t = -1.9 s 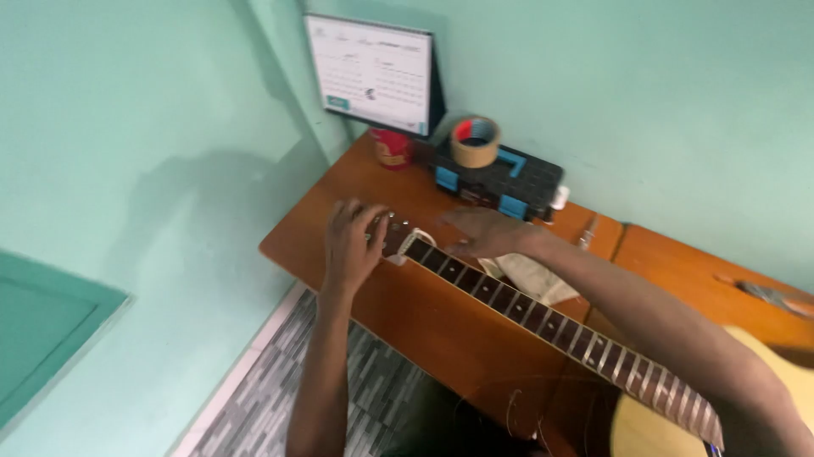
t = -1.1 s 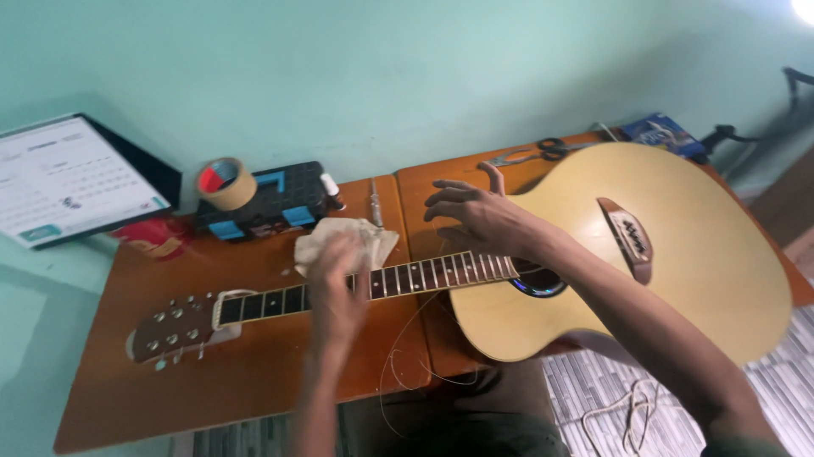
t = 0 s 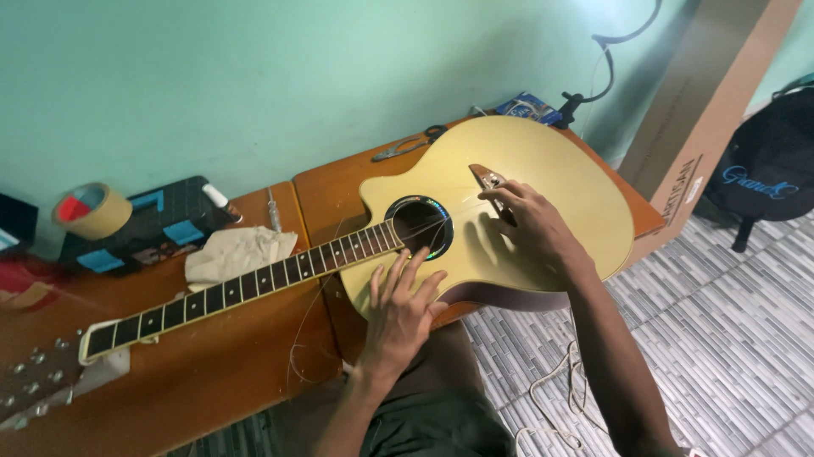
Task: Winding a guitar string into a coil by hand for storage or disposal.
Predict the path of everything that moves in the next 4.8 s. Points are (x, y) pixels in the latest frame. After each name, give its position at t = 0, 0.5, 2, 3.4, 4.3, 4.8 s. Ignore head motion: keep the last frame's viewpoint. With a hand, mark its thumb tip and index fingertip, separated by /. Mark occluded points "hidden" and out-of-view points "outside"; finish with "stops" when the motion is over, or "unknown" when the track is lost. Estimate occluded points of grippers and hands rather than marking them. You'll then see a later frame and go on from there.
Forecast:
thin metal guitar string: (299, 349) (291, 326) (279, 336) (362, 267) (334, 328) (276, 329)
left hand: (444, 304)/(444, 277) (221, 278)/(244, 259) (268, 220)/(288, 207) (379, 269)/(375, 241) (312, 258)/(317, 258) (241, 282)/(250, 274)
right hand: (493, 226)/(483, 199) (427, 224)/(437, 226) (385, 276)/(393, 277) (368, 253)/(373, 252) (281, 203)/(272, 197) (276, 216)/(274, 218)

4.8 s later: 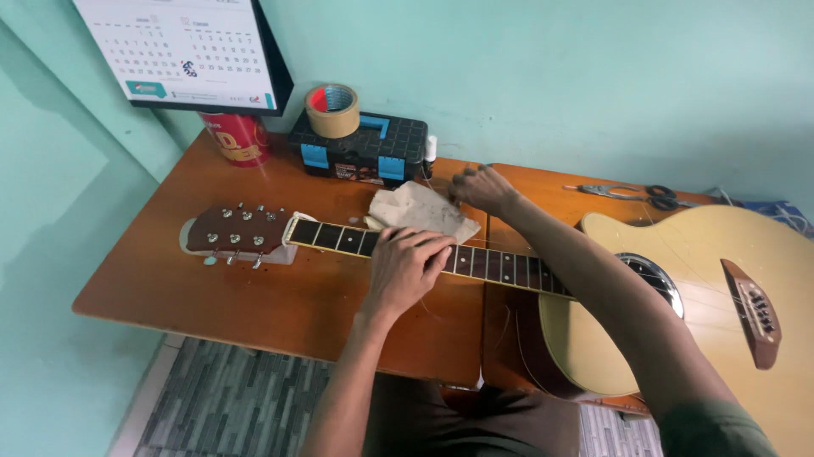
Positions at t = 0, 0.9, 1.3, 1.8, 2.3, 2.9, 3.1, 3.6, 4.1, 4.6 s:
thin metal guitar string: (430, 302) (462, 315) (430, 312) (427, 317) (421, 317) (422, 321) (420, 313) (410, 313) (414, 316) (428, 312)
slim silver metal tool: (455, 197) outside outside outside outside outside outside (785, 303) (717, 313) (708, 310)
left hand: (449, 249)/(455, 245) (448, 247)/(452, 241) (435, 233)/(441, 244) (414, 238)/(433, 245) (415, 240)/(436, 244) (416, 239)/(432, 246) (415, 239)/(431, 246) (405, 244)/(429, 245) (409, 237)/(426, 246) (424, 237)/(435, 246)
right hand: (463, 192)/(460, 193) outside outside outside outside outside (807, 313)/outside (759, 307)/(771, 284) (706, 316)/(701, 292) (702, 304)/(697, 292)

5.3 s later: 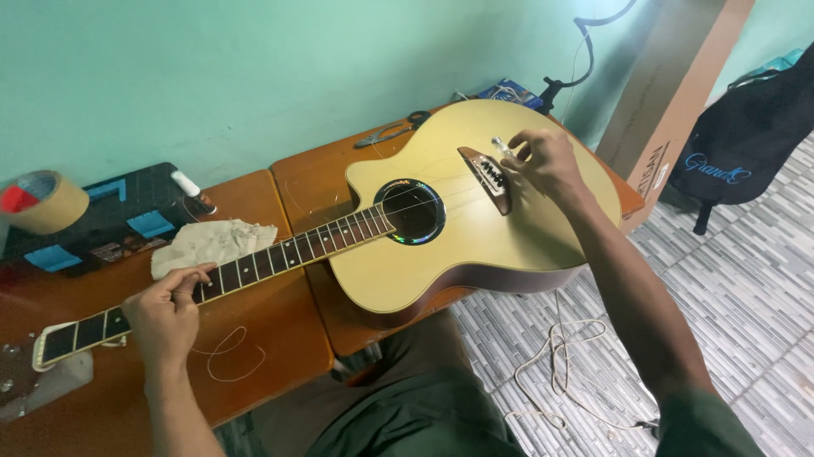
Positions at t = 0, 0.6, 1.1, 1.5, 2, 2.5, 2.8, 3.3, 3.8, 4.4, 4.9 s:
thin metal guitar string: (232, 349) (238, 345) (236, 342) (238, 343) (238, 346) (239, 345) (235, 345) (239, 342) (248, 340) (250, 349) (281, 334)
slim silver metal tool: (506, 152) (496, 166) stops
small black bridge pin: hidden hidden hidden (503, 183) (464, 173) (303, 166) (317, 160) stops
left hand: (197, 268)/(210, 276) (195, 269)/(208, 274) (196, 272)/(211, 274) (198, 268)/(208, 275) (197, 269)/(208, 277) (188, 267)/(203, 276) (189, 267)/(205, 279) (192, 267)/(208, 278) (186, 270)/(202, 274) (186, 277)/(205, 281) (236, 261)/(257, 272)
right hand: (502, 164)/(510, 149) (504, 181)/(505, 173) (505, 175)/(504, 180) (505, 169)/(508, 168) (474, 163)/(473, 168) (314, 167)/(310, 158) (323, 153)/(319, 151) (307, 147)/(306, 138) (412, 219)/(402, 190) (489, 183)/(488, 195) (506, 175)/(492, 166)

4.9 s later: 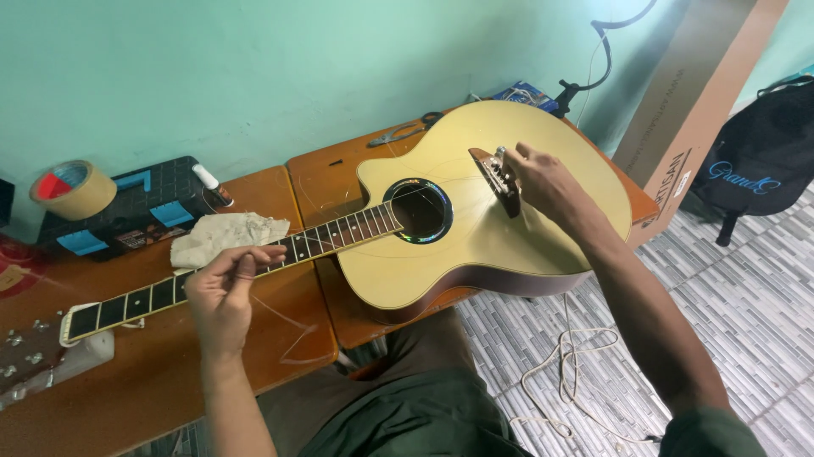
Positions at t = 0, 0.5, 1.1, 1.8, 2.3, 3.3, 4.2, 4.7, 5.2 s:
thin metal guitar string: (290, 324) (286, 298) (289, 314) (352, 326) (359, 334) (373, 333) (376, 343) (365, 326) (368, 315)
left hand: (250, 251)/(270, 263) (213, 268)/(232, 265) (211, 285)/(227, 267) (330, 290)/(351, 289) (341, 295)/(366, 294) (355, 301)/(378, 304) (351, 302)/(374, 304) (343, 300)/(367, 311) (330, 299)/(353, 324)
right hand: (518, 178)/(503, 169) (508, 175)/(504, 164) (478, 209)/(457, 210) (374, 346)/(378, 354) (347, 248)/(328, 242) (399, 246)/(376, 250) (363, 267)/(360, 283) (360, 250)/(361, 265) (379, 206)/(381, 241)

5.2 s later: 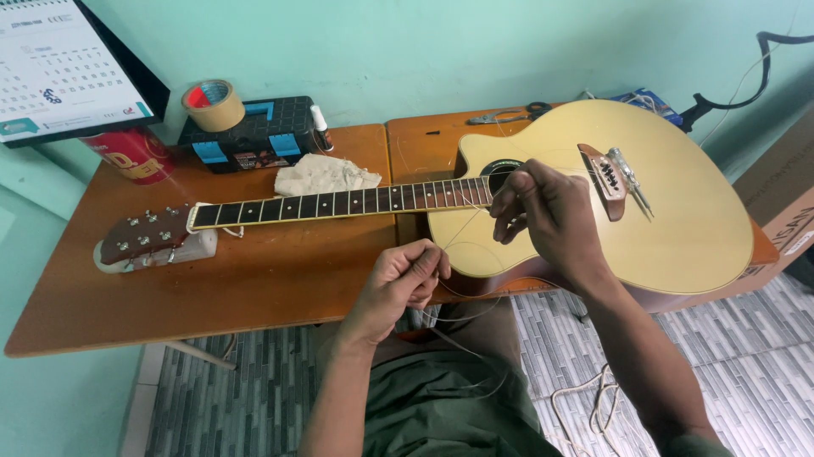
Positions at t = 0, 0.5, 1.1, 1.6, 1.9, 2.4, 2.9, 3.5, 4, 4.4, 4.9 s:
thin metal guitar string: (471, 273) (469, 269) (457, 256) (451, 257) (469, 245) (470, 255) (469, 251) (452, 278) (464, 261) (463, 274) (475, 271)
left hand: (436, 250)/(451, 279) (427, 243)/(440, 266) (393, 221)/(412, 238) (383, 219)/(404, 235) (366, 219)/(381, 230) (416, 239)/(430, 258) (434, 254)/(448, 278) (392, 235)/(407, 249) (424, 244)/(442, 263) stops
right hand: (513, 171)/(501, 206) (532, 157)/(515, 189) (519, 214)/(497, 196) (504, 239)/(471, 224) (604, 228)/(495, 204) (518, 209)/(542, 152) (528, 177)/(514, 181) (473, 314)/(460, 277) (487, 258)/(485, 250) (487, 261)/(482, 241) (503, 266)/(499, 265)

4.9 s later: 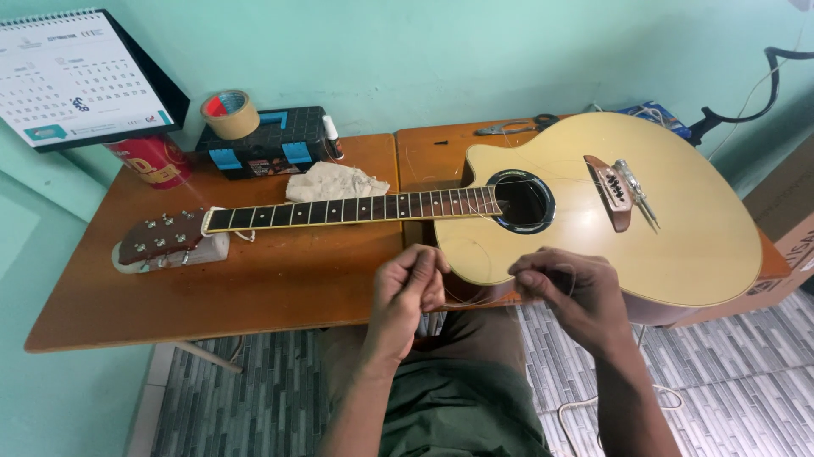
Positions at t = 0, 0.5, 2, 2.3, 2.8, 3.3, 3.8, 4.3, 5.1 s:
thin metal guitar string: (481, 279) (496, 293) (484, 303) (487, 290) (491, 282) (480, 287) (483, 298) (479, 301) (465, 316)
left hand: (428, 252)/(447, 270) (458, 269)/(470, 296) (458, 283)/(485, 265) (458, 271)/(472, 245) (445, 265)/(458, 257) (454, 271)/(454, 243) (473, 295)/(480, 273) (463, 286)/(475, 279) (459, 286)/(466, 290)
right hand: (508, 276)/(504, 274) (491, 274)/(482, 280) (508, 279)/(496, 285) (513, 278)/(500, 280) (511, 273)/(495, 274) (511, 278)/(496, 275) (502, 286)/(499, 297) (492, 292)/(487, 299) (495, 289)/(492, 272)

